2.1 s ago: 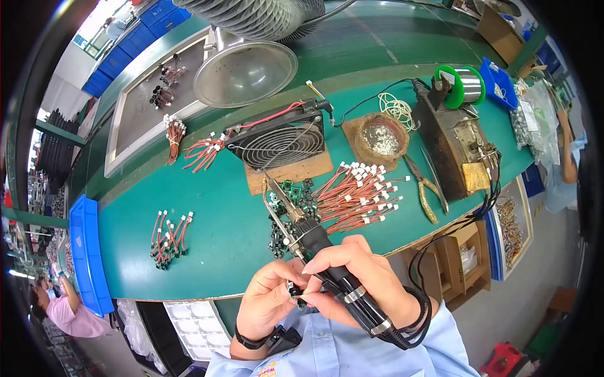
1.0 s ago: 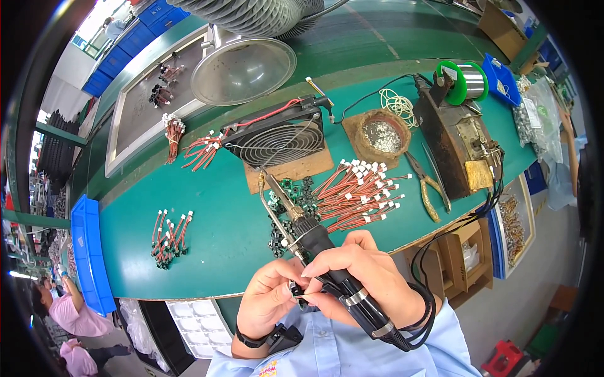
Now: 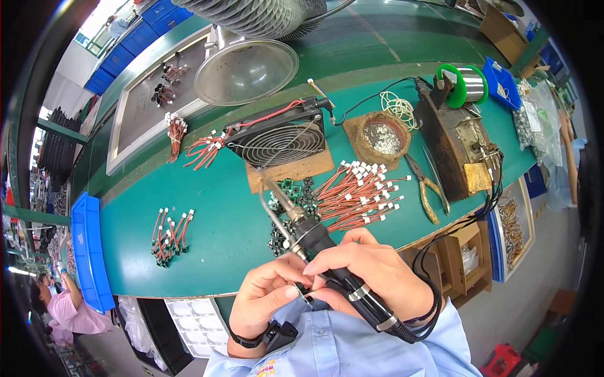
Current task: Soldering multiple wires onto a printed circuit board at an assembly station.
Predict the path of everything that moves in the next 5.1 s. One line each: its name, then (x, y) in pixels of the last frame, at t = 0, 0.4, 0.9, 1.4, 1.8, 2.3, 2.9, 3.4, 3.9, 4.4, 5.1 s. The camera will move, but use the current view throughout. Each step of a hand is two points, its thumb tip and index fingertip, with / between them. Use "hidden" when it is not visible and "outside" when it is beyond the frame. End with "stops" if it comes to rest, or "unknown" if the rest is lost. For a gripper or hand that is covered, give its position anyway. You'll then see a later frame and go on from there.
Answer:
black soldering iron with solder feed tube: (326, 257) (354, 231) (382, 267) (348, 289) (349, 288) (350, 288) (354, 293) (424, 216) (417, 197) (357, 298) (354, 294)
small green circuit board: (304, 293) (297, 279) (278, 246) (281, 247) (283, 247) (284, 246) (284, 248) (280, 251) (274, 268) (281, 254) (283, 253)
red wire with white connector: (315, 290) (317, 271) (298, 224) (299, 219) (299, 219) (304, 220) (305, 220) (311, 231) (314, 251) (302, 228) (305, 226)
left hand: (293, 288)/(301, 283) (289, 275)/(290, 271) (274, 247)/(271, 248) (281, 247)/(274, 247) (282, 247)/(276, 248) (284, 247)/(277, 248) (283, 249)/(277, 248) (270, 249)/(271, 252) (262, 264)/(266, 264) (276, 254)/(272, 256) (282, 256)/(274, 255)
right hand: (319, 290)/(314, 268) (334, 268)/(338, 237) (363, 299)/(379, 261) (345, 310)/(344, 290) (345, 312)/(348, 288) (345, 310)/(347, 288) (349, 313)/(350, 294) (408, 234)/(426, 213) (406, 201)/(417, 174) (353, 321)/(357, 305) (350, 317)/(349, 301)

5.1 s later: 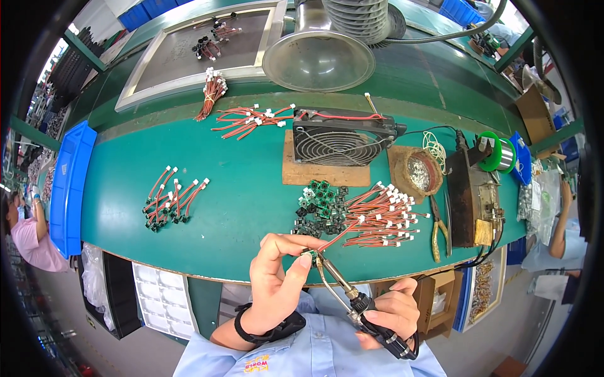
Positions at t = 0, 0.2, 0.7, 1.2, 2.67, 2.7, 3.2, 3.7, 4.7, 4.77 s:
black soldering iron with solder feed tube: (364, 309) (364, 310) (363, 312) (428, 237) (365, 314) (365, 313) (430, 244) (369, 237) (424, 247) (421, 251)
small green circuit board: (311, 255) (311, 256) (310, 256) (304, 268) (309, 258) (309, 258) (312, 260) (263, 254) (310, 260) (319, 263)
red wire with white connector: (341, 235) (341, 235) (339, 235) (348, 258) (342, 239) (342, 239) (347, 246) (290, 229) (336, 239) (346, 245)
left hand: (308, 257)/(301, 255) (307, 258)/(301, 255) (305, 258)/(299, 254) (295, 261)/(295, 263) (302, 256)/(300, 256) (302, 256)/(300, 257) (299, 256)/(298, 259) (253, 253)/(255, 251) (304, 264)/(303, 251) (312, 267)/(312, 252)
right hand: (351, 329)/(363, 314) (350, 331)/(362, 315) (350, 333)/(361, 316) (420, 237)/(441, 218) (349, 345)/(369, 318) (350, 345)/(369, 317) (420, 237)/(438, 222) (362, 255)/(360, 247) (383, 258)/(417, 250) (379, 269)/(416, 256)

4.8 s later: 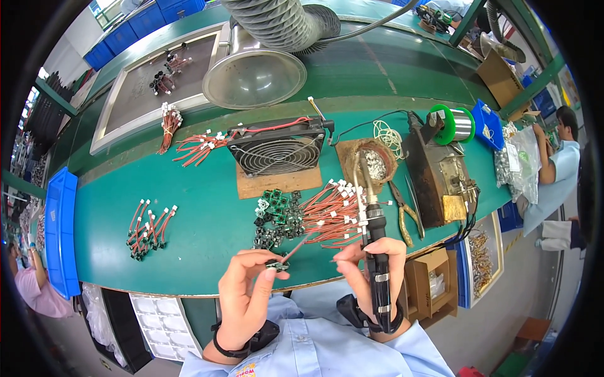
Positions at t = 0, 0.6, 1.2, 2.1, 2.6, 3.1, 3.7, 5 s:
black soldering iron with solder feed tube: (377, 238) (347, 249) (331, 260) (328, 263) (327, 263) (322, 263) (323, 258) (324, 256)
small green circuit board: (277, 266) (289, 277) (285, 278) (282, 281) stops
red wire with white connector: (299, 245) (312, 266) (301, 274) (299, 278) stops
red wire with white connector: (342, 259) (316, 282) (303, 289) stops
left hand: (270, 270)/(268, 257) (280, 278)/(283, 264) (277, 272)/(291, 271) (272, 276)/(287, 272) (270, 279)/(280, 268) stops
right hand: (339, 263)/(372, 245) (313, 284)/(339, 257) (296, 293)/(322, 270) (293, 298)/(316, 273) (294, 300)/(316, 275) (292, 300)/(314, 274) (294, 298)/(315, 269) (296, 294)/(316, 265)

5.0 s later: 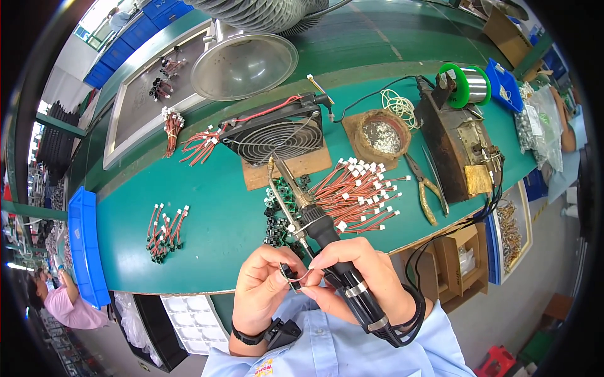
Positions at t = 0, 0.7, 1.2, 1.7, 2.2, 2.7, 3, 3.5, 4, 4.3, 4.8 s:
black soldering iron with solder feed tube: (330, 247) (323, 254) (331, 256) (356, 234) (379, 260) (348, 289) stops
small green circuit board: (290, 277) (286, 281) (290, 281) (300, 277) (265, 244) (269, 240) stops
red wire with white connector: (306, 274) hidden hidden (322, 259) (273, 217) (273, 212) (273, 212) (276, 212) (277, 212) (275, 213) (272, 213)
red wire with white connector: (306, 286) (301, 287) (305, 289) (323, 277) (301, 227) (301, 219) stops
left hand: (279, 276)/(288, 264) (275, 281)/(281, 267) (279, 279)/(284, 264) (294, 277)/(295, 266) (263, 246)/(262, 238) (266, 242)/(263, 234) (267, 243)/(264, 236) stops
right hand: (304, 289)/(319, 259) (307, 297)/(314, 277) (309, 299)/(320, 281) (322, 277)/(338, 247) (355, 298)/(385, 245) (341, 309)/(344, 290) (343, 309)/(345, 288) (344, 310)/(348, 288) (346, 308)/(348, 288) (346, 308)/(347, 291) (343, 314)/(350, 292)

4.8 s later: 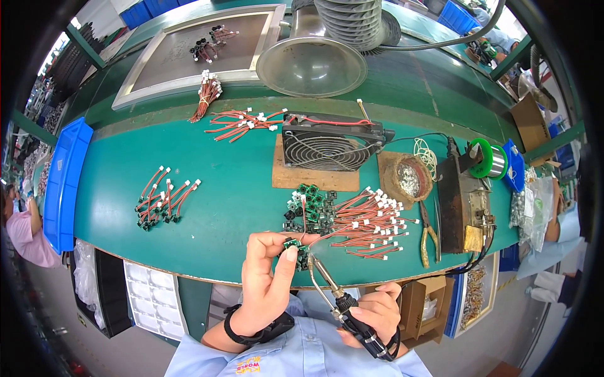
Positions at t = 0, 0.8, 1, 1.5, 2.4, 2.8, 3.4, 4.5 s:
black soldering iron with solder feed tube: (349, 309) (419, 249) (415, 251) (417, 263) (415, 251) (418, 244) (423, 246) (412, 262)
small green circuit board: (295, 247) (247, 233) (193, 210) hidden hidden hidden hidden hidden
red wire with white connector: (305, 219) (267, 213) hidden hidden hidden hidden hidden hidden
red wire with white connector: (333, 234) (287, 230) (221, 201) hidden hidden hidden hidden hidden
bunch of small circuit boards with red wires: (163, 201) (163, 201) (163, 201) (163, 201) (145, 153) (189, 50) (217, 47) (217, 47)
left hand: (293, 250)/(290, 243) (237, 230)/(244, 223) (188, 205)/(190, 203) (151, 187)/(133, 174) (145, 156)/(148, 145) (189, 55)/(192, 45) (133, 190)/(140, 177) (246, 259)/(251, 233)
right hand: (334, 328)/(351, 309) (406, 241)/(422, 224) (398, 250)/(411, 236) (400, 258)/(410, 248) (395, 250)/(406, 243) (393, 259)/(402, 251) (399, 254)/(409, 247) (395, 256)/(401, 253)

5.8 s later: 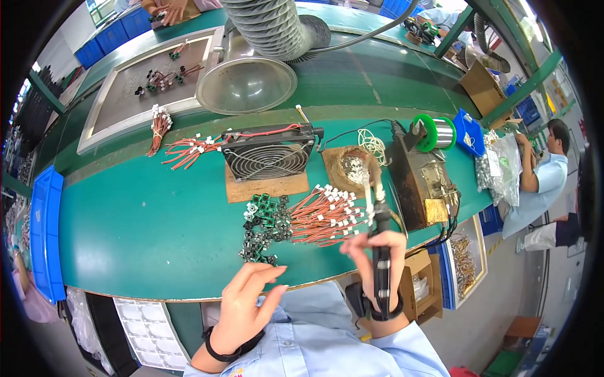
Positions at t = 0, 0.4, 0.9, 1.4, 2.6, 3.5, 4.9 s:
black soldering iron with solder feed tube: (381, 240) (338, 269) (321, 286) (333, 279) (335, 244) (311, 266) (322, 253)
small green circuit board: hidden hidden hidden hidden (267, 280) (269, 293) (279, 294)
red wire with white connector: hidden hidden hidden hidden (305, 272) (285, 293) (293, 286)
left hand: (283, 287)/(284, 273) (290, 297)/(300, 289) (296, 305)/(296, 300) (297, 301)/(292, 295) (263, 282)/(267, 265) (257, 290)/(271, 276) (274, 295)/(270, 285)
right hand: (348, 252)/(370, 240) (313, 294)/(328, 274) (316, 306)/(313, 297) (312, 296)/(323, 288) (302, 276)/(330, 250) (281, 294)/(300, 273) (296, 285)/(312, 262)

